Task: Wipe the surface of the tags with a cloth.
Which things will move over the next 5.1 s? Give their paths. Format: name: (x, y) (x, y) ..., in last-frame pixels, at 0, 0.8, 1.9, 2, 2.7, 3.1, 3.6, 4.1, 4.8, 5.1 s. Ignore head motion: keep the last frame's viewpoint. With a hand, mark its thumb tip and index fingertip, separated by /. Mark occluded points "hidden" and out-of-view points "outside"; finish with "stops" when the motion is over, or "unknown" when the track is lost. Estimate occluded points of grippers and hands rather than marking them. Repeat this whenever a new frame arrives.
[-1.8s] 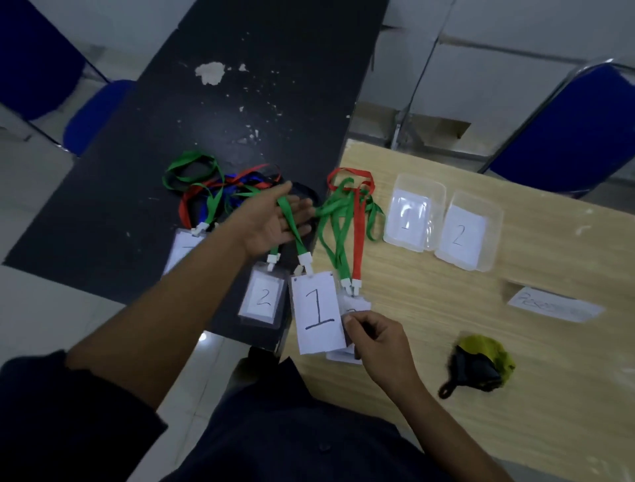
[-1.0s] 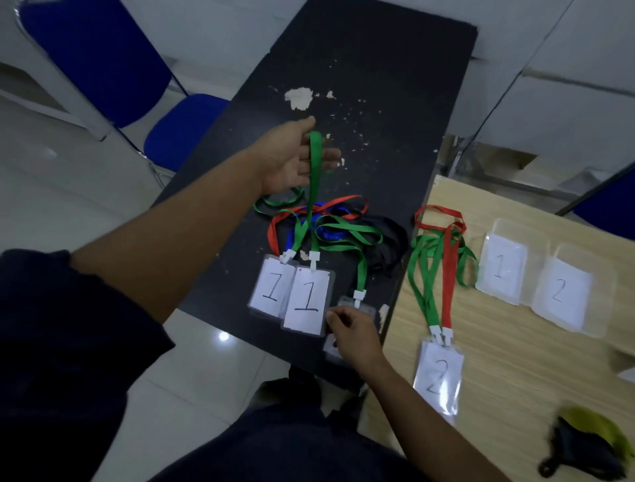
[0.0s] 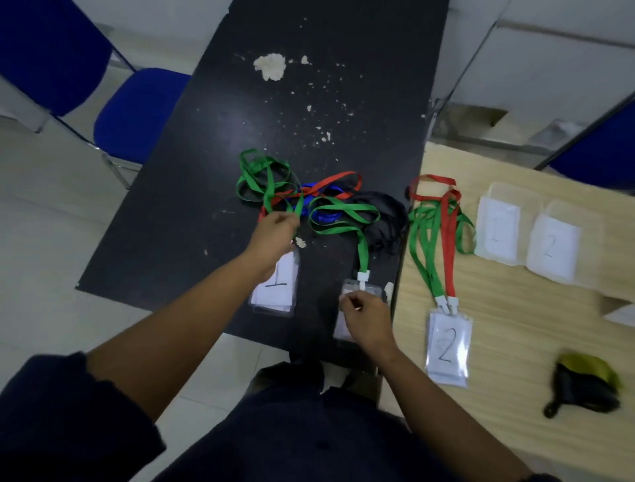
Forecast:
tag marked 2 with red lanyard: (449, 345) (449, 345) (490, 372) (495, 375) (512, 371) (492, 360) (496, 357) (503, 342) stops
yellow-green and black cloth: (586, 383) (586, 383) (586, 383) (586, 383) (570, 370) (515, 362) (522, 351) (512, 379) (520, 388) (516, 370)
left hand: (296, 221)/(300, 221) (438, 340)/(439, 339) (479, 317)/(507, 333) (487, 322)/(515, 337) (512, 325)/(537, 341) (492, 319)/(520, 330) (487, 315)/(529, 329) (486, 309)/(533, 329) (499, 305)/(528, 319) (508, 312)/(530, 324)
right hand: (344, 296)/(340, 303) (478, 349)/(475, 343) (558, 361)/(551, 374) (582, 362)/(573, 365) (586, 378)/(592, 349) (548, 391)/(534, 361) (529, 371)/(532, 335) (532, 393)/(520, 363) (543, 401)/(526, 370) (536, 382)/(519, 352)

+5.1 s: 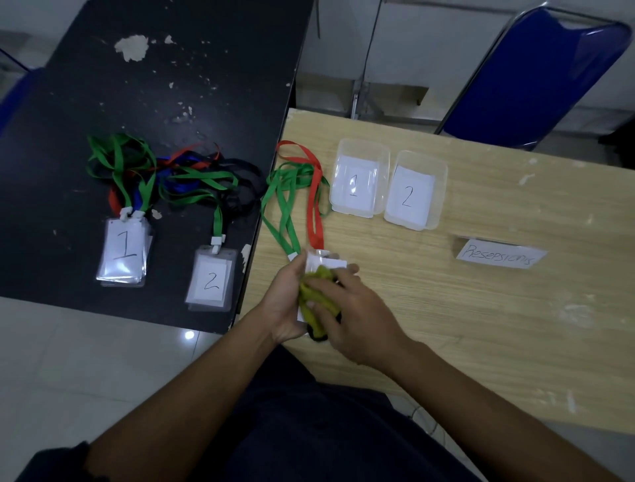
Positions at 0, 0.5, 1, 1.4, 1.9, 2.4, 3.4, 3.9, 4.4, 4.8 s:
tag marked 2 with red lanyard: (319, 278) (315, 280) (314, 276) (319, 285) (313, 281) (312, 284) (314, 292) (318, 276) (322, 284) (324, 284)
yellow-green and black cloth: (319, 301) (317, 318) (323, 316) (342, 264) (331, 283) (369, 294) (322, 294) (316, 316) (334, 310) (331, 323)
left hand: (311, 247)/(342, 259) (302, 252)/(336, 263) (301, 244)/(336, 255) (325, 245)/(354, 253) (317, 246)/(346, 255) (312, 258)/(324, 255) (309, 252)/(346, 266) (303, 241)/(339, 256) (309, 243)/(345, 258) (316, 243)/(347, 256)
right hand: (311, 304)/(300, 279) (313, 320)/(300, 301) (316, 316)/(309, 292) (338, 258)/(342, 238) (325, 277)/(328, 253) (368, 276)/(368, 257) (312, 292)/(307, 269) (309, 320)/(300, 298) (326, 312)/(320, 293) (324, 329)/(317, 310)

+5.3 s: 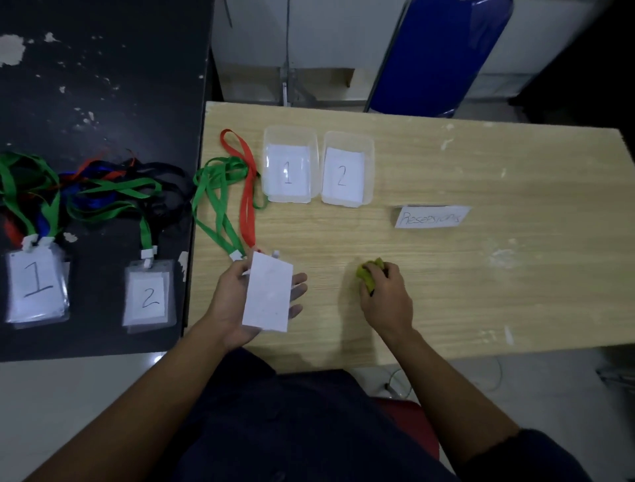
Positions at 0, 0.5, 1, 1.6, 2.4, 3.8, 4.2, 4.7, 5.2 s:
tag marked 2 with red lanyard: (268, 291) (277, 287) (257, 282) (187, 314) (138, 292) (145, 293) stops
tag marked 1 with green lanyard: hidden hidden (235, 286) (235, 286) (235, 286) (246, 292) (251, 290) (269, 295) (281, 296)
yellow-green and black cloth: (371, 275) (382, 289) (382, 289) (382, 289) (382, 289) (382, 289) (382, 289) (382, 289) (367, 280)
left hand: (259, 253)/(290, 260) (265, 247)/(292, 256) (240, 250)/(253, 254) (128, 147)/(164, 165) (73, 119)/(95, 130) (235, 297)/(227, 290) (217, 284)/(222, 284) (241, 260)/(286, 266) (255, 258)/(296, 264)
right hand: (362, 284)/(367, 266) (322, 286)/(322, 279) (275, 280)/(266, 284) (216, 312)/(209, 321) (169, 292)/(165, 301) (270, 290)/(271, 298) (279, 281)/(274, 282) (329, 269)/(326, 273) (364, 292)/(367, 267)

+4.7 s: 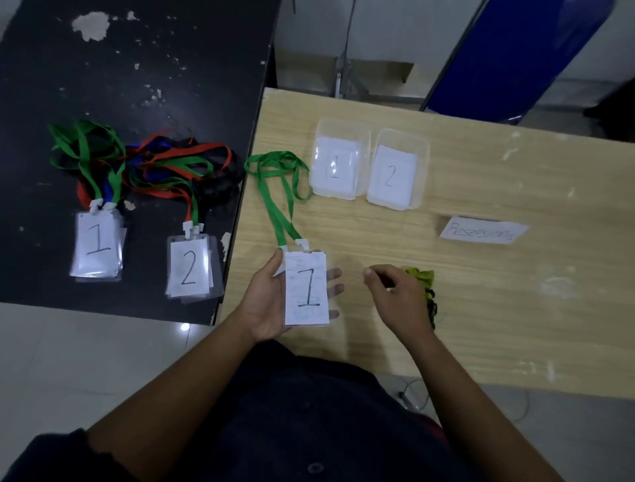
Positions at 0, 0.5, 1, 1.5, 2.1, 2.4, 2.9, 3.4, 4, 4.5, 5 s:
tag marked 1 with green lanyard: (306, 288) (317, 291) (304, 290) (308, 295) (296, 284) (295, 274) (293, 272) (291, 264) (300, 290) (299, 273) (301, 259)
yellow-green and black cloth: (423, 290) (404, 288) (318, 288) (319, 270) (310, 306) (303, 318) (306, 300) (290, 300) (310, 263) (322, 275) (300, 310)
left hand: (283, 249)/(324, 261) (295, 249)/(334, 261) (289, 250)/(330, 262) (291, 252)/(330, 266) (279, 243)/(318, 254) (281, 237)/(320, 245) (273, 234)/(312, 241) (289, 234)/(317, 246) (301, 244)/(329, 250) (275, 229)/(325, 240) (275, 225)/(325, 236)
right hand: (368, 271)/(364, 274) (399, 299)/(405, 274) (316, 305)/(309, 276) (330, 282)/(320, 264) (319, 311)/(302, 294) (305, 311)/(289, 294) (309, 307)/(295, 287) (290, 285)/(275, 268) (313, 251)/(305, 236) (326, 270)/(316, 252) (298, 298)/(285, 281)

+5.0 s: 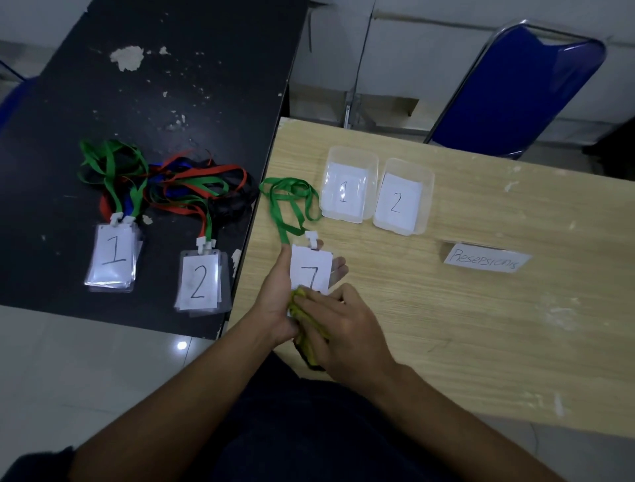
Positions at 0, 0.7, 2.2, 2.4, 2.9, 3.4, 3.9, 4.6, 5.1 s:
tag marked 1 with green lanyard: (310, 277) (307, 281) (320, 296) (315, 288) (319, 288) (317, 286) (308, 302) (313, 289) (316, 295)
yellow-green and black cloth: (308, 326) (340, 295) (354, 285) (321, 328) (350, 314) (312, 331) (324, 308) (321, 328) (344, 304)
left hand: (286, 243)/(332, 256) (287, 240)/(324, 248) (301, 254)/(331, 272) (295, 255)/(328, 273) (305, 251)/(314, 255) (293, 249)/(338, 270) (285, 253)/(330, 274) (285, 248)/(333, 268) (287, 250)/(333, 269)
right hand: (306, 315)/(294, 298) (342, 290)/(337, 270) (353, 274)/(355, 258) (318, 319)/(309, 303) (349, 288)/(347, 274) (312, 318)/(303, 301) (330, 301)/(321, 287) (319, 318)/(309, 302) (344, 295)/(339, 279)

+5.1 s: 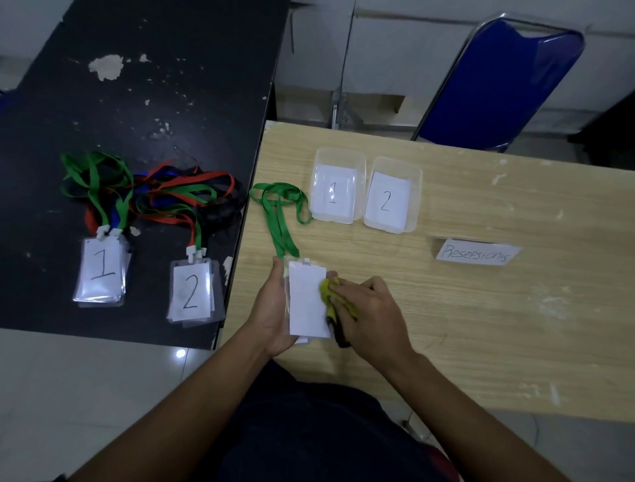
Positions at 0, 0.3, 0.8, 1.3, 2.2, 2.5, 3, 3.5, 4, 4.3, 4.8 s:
tag marked 1 with green lanyard: (309, 299) (311, 292) (300, 295) (304, 304) (294, 300) (263, 317) (199, 317) (112, 296) (95, 266) (108, 271) (102, 267)
yellow-green and black cloth: (336, 307) (318, 324) (336, 343) (398, 311) (409, 317) stops
left hand: (277, 256)/(324, 272) (281, 253)/(329, 273) (273, 258)/(318, 266) (315, 276)/(321, 279) (285, 271)/(290, 263) (237, 213)/(257, 223) (97, 109)/(134, 124) outside (20, 191)/(33, 194) (66, 229)/(75, 230) (127, 265)/(123, 259)
right hand: (337, 298)/(330, 282) (318, 315)/(310, 299) (335, 334)/(326, 320) (408, 298)/(410, 292) (315, 294)/(303, 292) (284, 306)/(270, 308) (230, 310)/(218, 318) (150, 288)/(142, 294) (120, 264)/(119, 267) (122, 263)/(131, 262) (213, 290)/(209, 288)

